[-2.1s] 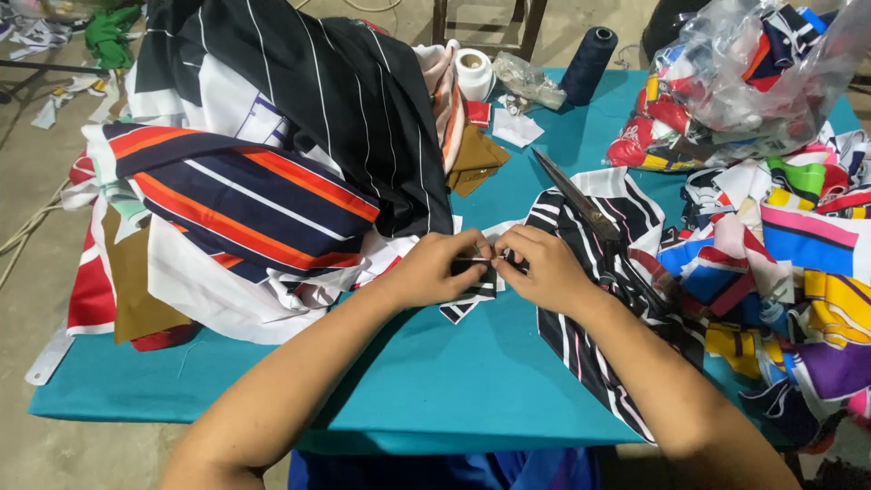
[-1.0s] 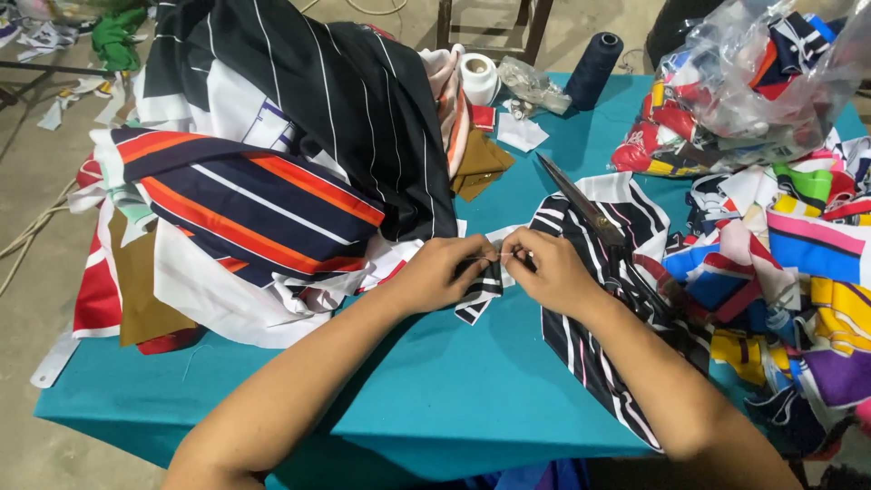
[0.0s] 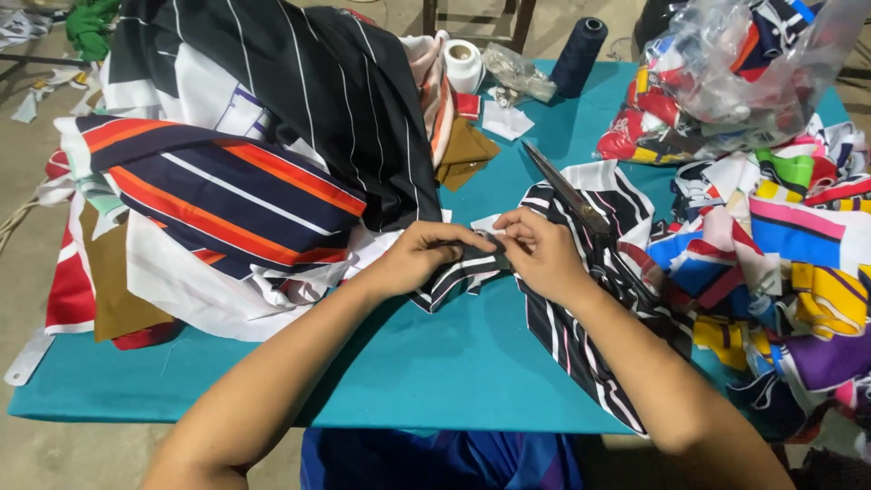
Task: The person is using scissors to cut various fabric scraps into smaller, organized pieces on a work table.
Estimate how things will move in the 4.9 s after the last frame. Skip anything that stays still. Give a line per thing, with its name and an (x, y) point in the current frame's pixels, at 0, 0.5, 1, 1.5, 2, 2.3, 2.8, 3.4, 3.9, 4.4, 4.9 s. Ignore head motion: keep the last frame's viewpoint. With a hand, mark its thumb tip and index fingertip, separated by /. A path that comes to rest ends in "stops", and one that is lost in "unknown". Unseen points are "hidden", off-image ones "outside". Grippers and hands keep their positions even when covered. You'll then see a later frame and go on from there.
black-and-white striped fabric strip: (465, 268) (472, 250) (479, 246) (473, 255) (477, 263) (472, 262) (482, 255) (478, 249) (522, 221) (529, 227) (528, 229)
left hand: (459, 250)/(493, 245) (451, 265)/(452, 251) (476, 257)/(475, 249) (486, 261)/(473, 234) (485, 275)/(486, 238) (487, 275)/(481, 232) (473, 252)/(476, 229) (472, 246)/(476, 231) (463, 238)/(464, 241) (460, 241)/(452, 244) (458, 242)/(447, 227)
right hand: (506, 240)/(497, 229) (507, 235)/(500, 222) (497, 235)/(489, 231) (489, 244)/(477, 241) (485, 247)/(477, 248) (483, 254)/(476, 248) (506, 235)/(499, 222) (500, 239)/(500, 207) (606, 177)/(601, 157) (615, 188)/(613, 179) (608, 198)/(611, 183)

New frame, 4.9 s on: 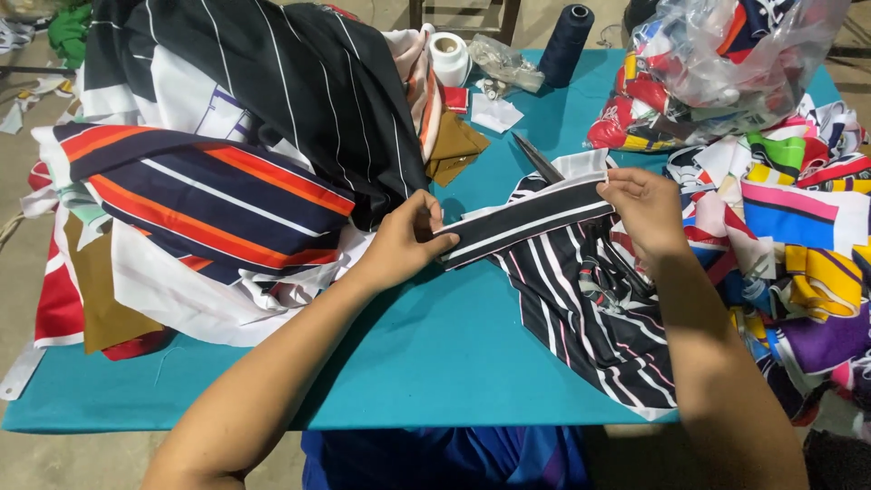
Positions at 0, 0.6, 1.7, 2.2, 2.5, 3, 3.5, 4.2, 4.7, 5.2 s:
black-and-white striped fabric strip: (524, 222) (528, 225) (490, 241) (474, 233) (474, 237) (472, 257) (467, 267) (478, 243) (472, 249) (473, 256)
left hand: (453, 238)/(441, 223) (454, 253)/(462, 236) (459, 246)/(460, 233) (448, 243)/(471, 223) (450, 236)/(459, 223) (458, 235)/(462, 227) (459, 237)/(462, 231) (474, 269)/(479, 241) (457, 226)/(461, 222) (457, 232)/(464, 225)
right hand: (604, 188)/(606, 172) (607, 177)/(599, 170) (527, 221)/(507, 170) (504, 228)/(495, 230) (496, 239)/(488, 225) (470, 251)/(462, 222) (480, 243)/(485, 260) (500, 213)/(494, 223) (483, 226)/(475, 223) (491, 236)/(477, 225)

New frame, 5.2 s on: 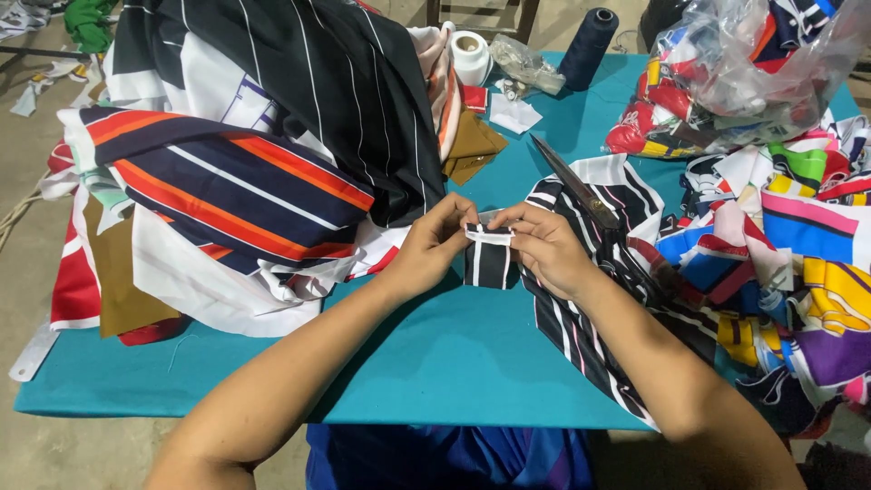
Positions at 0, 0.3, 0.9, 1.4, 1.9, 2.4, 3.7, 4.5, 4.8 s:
black-and-white striped fabric strip: (490, 256) (485, 256) (487, 252) (490, 249) (492, 264) (491, 250) (504, 237) (495, 240) (489, 241)
left hand: (475, 232)/(483, 225) (469, 226)/(479, 228) (478, 243)/(481, 223) (482, 242)/(485, 231) (484, 253)/(494, 247) (475, 236)/(483, 232) (477, 239)/(482, 214) (484, 235)/(482, 233) (485, 236)/(481, 237)

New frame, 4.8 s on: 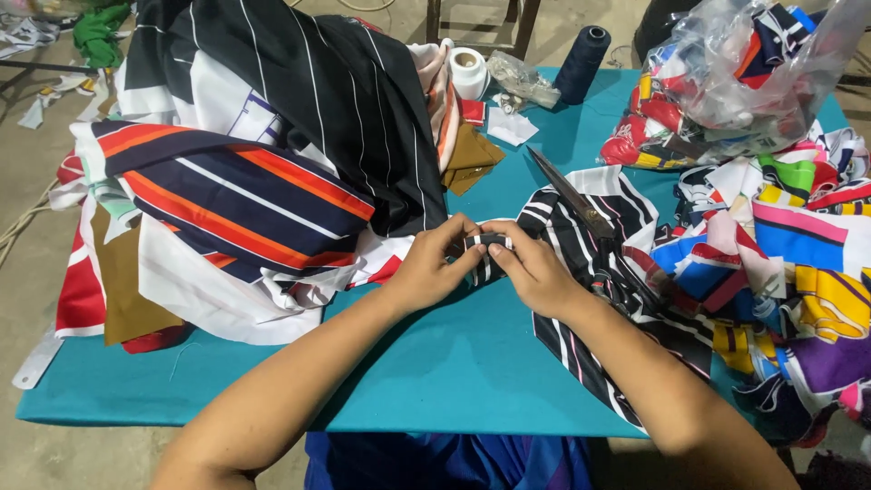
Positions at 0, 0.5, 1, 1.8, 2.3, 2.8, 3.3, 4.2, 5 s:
black-and-white striped fabric strip: (485, 252) (484, 259) (480, 256) (488, 247) (494, 248) (494, 246) (505, 243) (491, 249) (488, 252)
left hand: (481, 247)/(477, 248) (479, 252)/(472, 254) (484, 262)/(482, 258) (475, 251)/(474, 247) (483, 247)/(478, 241) (478, 240)/(488, 239) (479, 239)/(478, 216) (481, 250)/(480, 244) (469, 246)/(478, 238)
right hand: (499, 248)/(483, 233) (497, 253)/(485, 243) (489, 265)/(480, 239) (507, 250)/(502, 242) (507, 246)/(503, 230) (506, 241)/(502, 223) (514, 230)/(510, 224) (497, 247)/(487, 234) (490, 241)/(479, 226)

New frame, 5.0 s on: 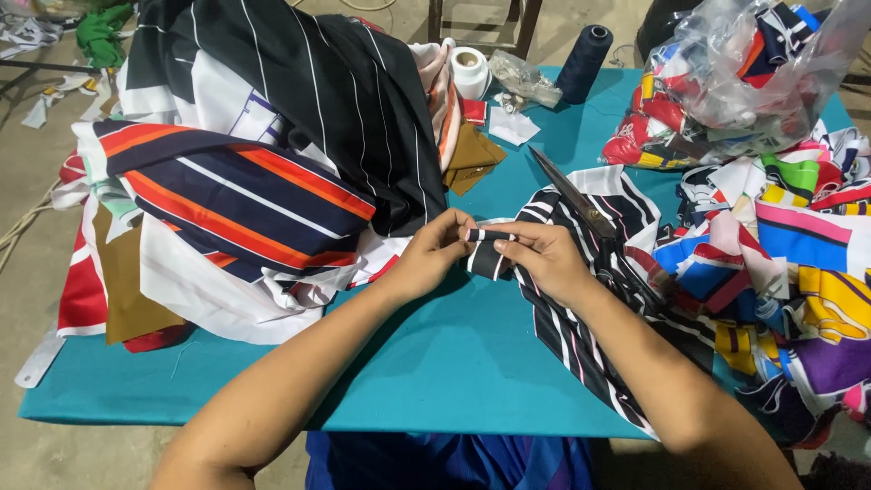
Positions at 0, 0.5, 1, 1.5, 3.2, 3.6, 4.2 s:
black-and-white striped fabric strip: (489, 250) (483, 247) (486, 242) (487, 244) (499, 239) (506, 236) (489, 232)
left hand: (469, 244)/(479, 236) (467, 239)/(478, 226) (472, 243)/(477, 224) (481, 253)/(486, 235) outside outside (486, 239)/(484, 237)
right hand: (491, 240)/(480, 224) (493, 243)/(481, 224) (489, 256)/(481, 216) (498, 252)/(491, 238) (496, 240)/(494, 232) stops

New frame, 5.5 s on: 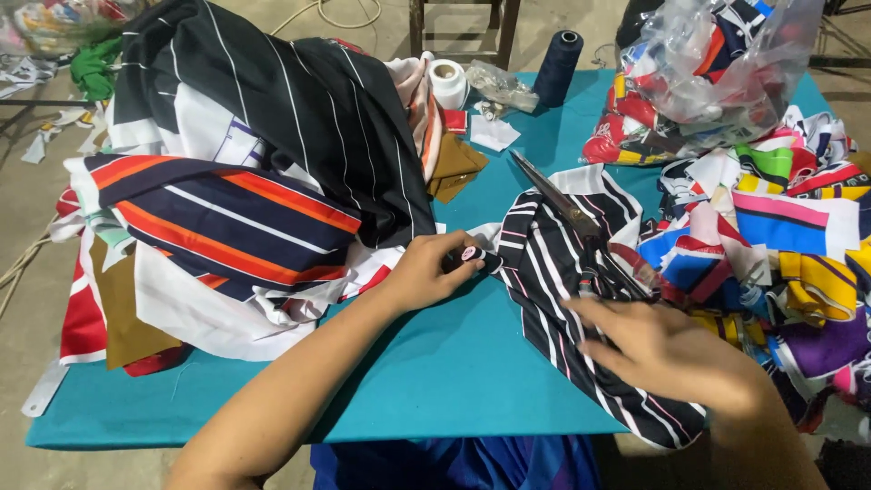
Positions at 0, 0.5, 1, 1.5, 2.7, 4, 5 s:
black-and-white striped fabric strip: (461, 255) (463, 259) (472, 256) (524, 244) hidden hidden hidden
large black-and-white striped fabric scrap: (572, 290) (572, 290) (572, 290) (572, 290) (572, 290) (573, 297) (502, 196)
large metal scissors: (580, 223) (580, 223) (580, 223) (580, 223) (580, 223) (581, 218) (593, 204)
left hand: (481, 264)/(477, 255) (480, 264)/(478, 256) (485, 263)/(481, 255) (534, 260)/(527, 252) (546, 247)/(544, 255) (551, 282)/(549, 230) (532, 238)/(532, 238)
right hand: (587, 346)/(567, 306) (603, 282)/(589, 266) (638, 275)/(606, 231) (655, 275)/(628, 234) (765, 49)/(793, 73) (580, 230)/(589, 206) (566, 219)/(570, 205)

